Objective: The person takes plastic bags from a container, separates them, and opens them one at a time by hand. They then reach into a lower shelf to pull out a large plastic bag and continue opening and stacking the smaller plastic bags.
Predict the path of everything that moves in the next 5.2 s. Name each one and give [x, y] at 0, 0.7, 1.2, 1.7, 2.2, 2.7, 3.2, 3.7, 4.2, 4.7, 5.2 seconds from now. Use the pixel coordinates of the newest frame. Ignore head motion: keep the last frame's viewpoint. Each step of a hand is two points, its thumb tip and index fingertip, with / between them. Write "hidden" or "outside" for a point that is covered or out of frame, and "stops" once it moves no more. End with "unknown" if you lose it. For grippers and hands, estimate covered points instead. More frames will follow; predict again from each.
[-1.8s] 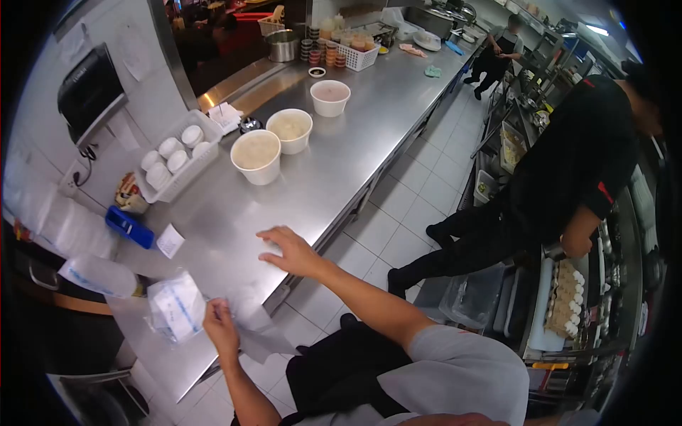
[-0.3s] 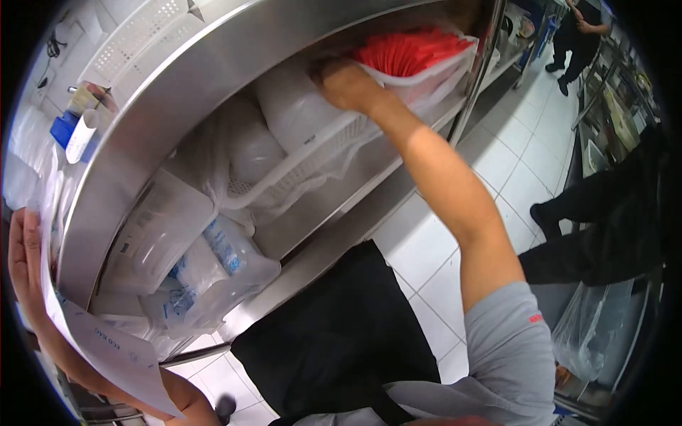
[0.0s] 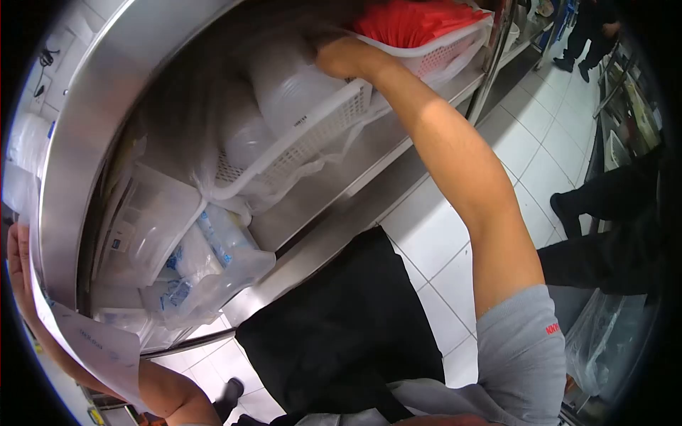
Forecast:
clear plastic bag with blue print: [85, 335] [96, 356] [113, 359] [98, 340] [79, 339] [94, 341] [98, 327] [92, 329] [95, 330] [92, 307] [83, 305]
large translucent plastic bag: [272, 170] [272, 170] [272, 170] [272, 150] [263, 144] [339, 88] [343, 116] [342, 112] [342, 124] [348, 90] [316, 65]
left hand: [28, 234]/[33, 220] [37, 246]/[41, 230] [42, 242]/[45, 224] [38, 230]/[41, 212] [27, 208]/[29, 199] [24, 213]/[26, 199] [33, 221]/[24, 197] [31, 228]/[22, 203] [34, 228]/[27, 201] [26, 215]/[24, 189] [22, 209]/[35, 221]
right hand: [318, 61]/[316, 53] [332, 47]/[324, 40] [339, 8]/outside [308, 6]/outside outside [523, 30]/[511, 14] [454, 138]/[457, 153] [430, 136]/[429, 151] [427, 146]/[422, 158] [435, 131]/[425, 119] [249, 130]/[265, 85]

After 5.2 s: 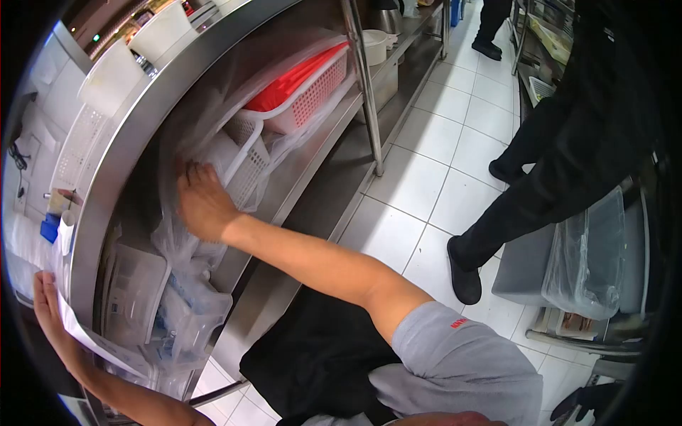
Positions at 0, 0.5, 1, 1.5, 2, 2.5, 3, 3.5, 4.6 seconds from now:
clear plastic bag with blue print: [96, 343] [87, 338] [83, 333] [101, 316] [66, 314] hidden hidden hidden hidden
large translucent plastic bag: [218, 144] [224, 157] [224, 157] [224, 157] hidden hidden hidden hidden hidden
left hand: [45, 275]/[54, 285] [42, 275]/[43, 272] [44, 275]/[39, 266] [54, 284]/[37, 280] [56, 297]/[52, 302] [61, 365]/[64, 362] unknown
right hand: [181, 206]/[183, 173] [219, 291]/[215, 287] [291, 329]/[290, 330] [296, 338]/[296, 337] [298, 382]/[301, 379] unknown

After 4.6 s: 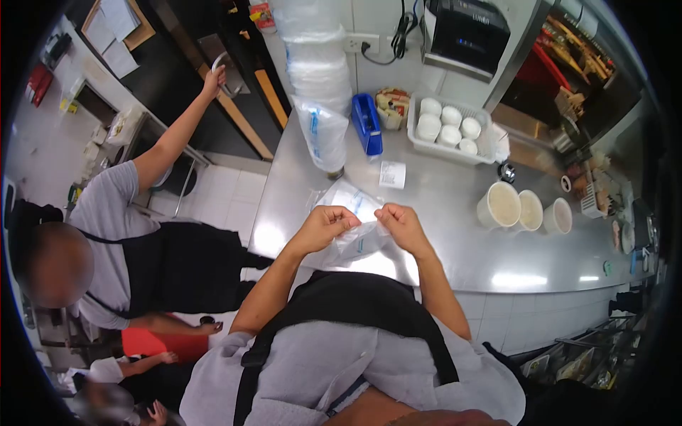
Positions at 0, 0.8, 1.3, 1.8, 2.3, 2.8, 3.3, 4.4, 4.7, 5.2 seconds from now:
clear plastic bag with blue print: [357, 236] [319, 207] [301, 149] [318, 124] [333, 136] [341, 120] stops
clear plastic bag with blue print: hidden hidden hidden hidden hidden hidden [358, 204] [366, 138] [374, 150] [362, 180]
flat stack of plastic bags: [350, 202] [350, 202] [350, 202] [350, 202] [350, 202] [351, 218] stops
left hand: [356, 220]/[356, 223] [303, 176]/[304, 184] [293, 108]/[295, 113] [301, 127]/[300, 116] [346, 160]/[331, 133] [336, 196]/[332, 179] [351, 198]/[352, 194] [352, 126]/[355, 128] [355, 130]/[353, 139] [353, 147]/[343, 159]
right hand: [377, 214]/[378, 224] [358, 178]/[357, 190] [352, 113]/[345, 116] [333, 150]/[339, 121] [329, 170]/[331, 148] [371, 204]/[376, 191] [369, 200]/[373, 196] [390, 119]/[390, 128] [386, 132]/[387, 135] [377, 154]/[376, 155]

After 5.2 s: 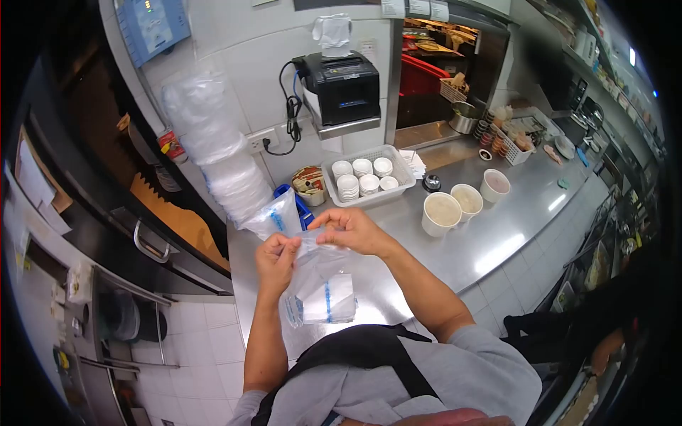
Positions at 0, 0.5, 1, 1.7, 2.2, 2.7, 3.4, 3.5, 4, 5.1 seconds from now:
clear plastic bag with blue print: [318, 261] [346, 288] [343, 292] [276, 244] [260, 221] [283, 222] [278, 229] stops
left hand: [298, 238]/[294, 252] [298, 247]/[298, 261] [299, 262]/[300, 270] [254, 225]/[253, 230] [275, 229]/[257, 211] [305, 243]/[288, 232] [323, 307]/[318, 294] [327, 312]/[321, 296] [322, 302]/[321, 299] [318, 290]/[317, 287]
right hand: [319, 235]/[319, 236] [324, 244]/[328, 249] [331, 251]/[332, 260] [292, 202]/[292, 205] [283, 241]/[278, 216] [287, 254]/[286, 232] [349, 292]/[346, 281] [349, 293]/[347, 284] [347, 294]/[346, 288] [337, 285]/[337, 279]

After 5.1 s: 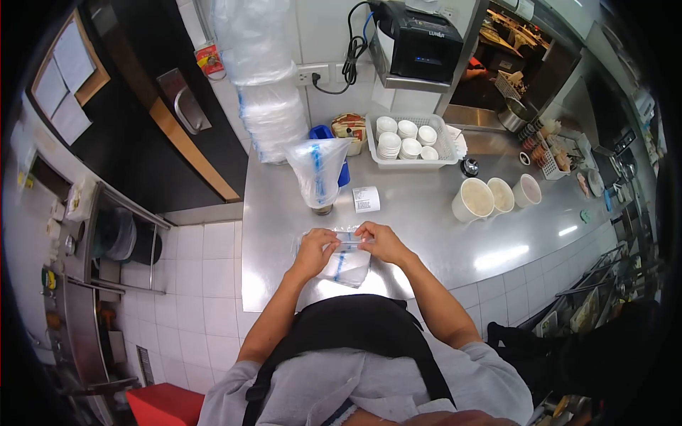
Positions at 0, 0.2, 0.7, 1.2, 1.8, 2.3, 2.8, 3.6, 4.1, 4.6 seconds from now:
clear plastic bag with blue print: [346, 253] [346, 255] [343, 256] [340, 259] [340, 239] [352, 208] [341, 219] [335, 212] [318, 176] [321, 165]
clear plastic bag with blue print: hidden hidden hidden hidden hidden hidden hidden hidden [310, 253] [309, 233]
left hand: [338, 245]/[338, 242] [338, 246]/[336, 243] [339, 240]/[334, 241] [331, 236]/[332, 229] [334, 224]/[329, 208] [348, 179]/[345, 179] [332, 182]/[336, 186] [316, 194]/[320, 199] [293, 157]/[296, 158] [322, 186]/[316, 169]
right hand: [359, 245]/[361, 239] [359, 249]/[360, 245] [359, 238]/[366, 240] [361, 237]/[361, 235] [370, 213]/[367, 211] [382, 168]/[379, 162] [371, 176]/[369, 178] [361, 176]/[363, 184] [336, 145]/[333, 146] [316, 193]/[316, 173]

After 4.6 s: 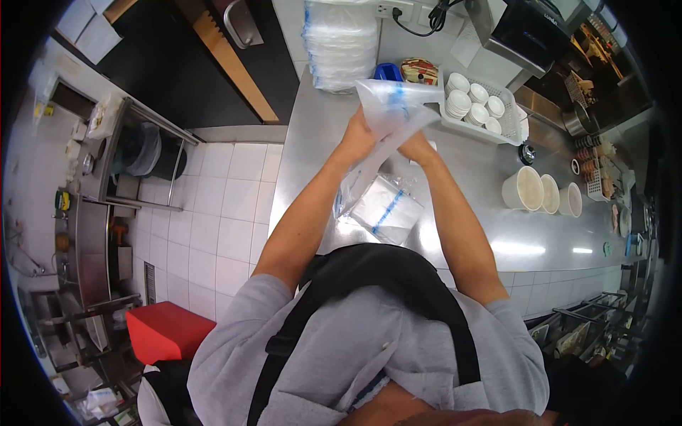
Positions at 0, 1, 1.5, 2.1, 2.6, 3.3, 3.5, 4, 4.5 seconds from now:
clear plastic bag with blue print: [362, 176] [368, 164] [380, 180] [392, 201] [406, 207] [412, 199] [420, 191] [415, 203] [385, 180]
left hand: [390, 129]/[385, 108] [389, 152]/[379, 130] [386, 181]/[350, 139] [400, 175]/[397, 173] [418, 177]/[417, 171] [414, 165]/[409, 176] [412, 155]/[409, 172] [396, 164]/[391, 172] [380, 150]/[381, 157]
right hand: [380, 134]/[383, 113] [369, 206]/[394, 151] [406, 195]/[400, 183] [418, 196]/[423, 166] [426, 184]/[425, 188] [438, 171]/[433, 175] [438, 165]/[437, 172] [452, 142]/[443, 153] [426, 175]/[418, 160]

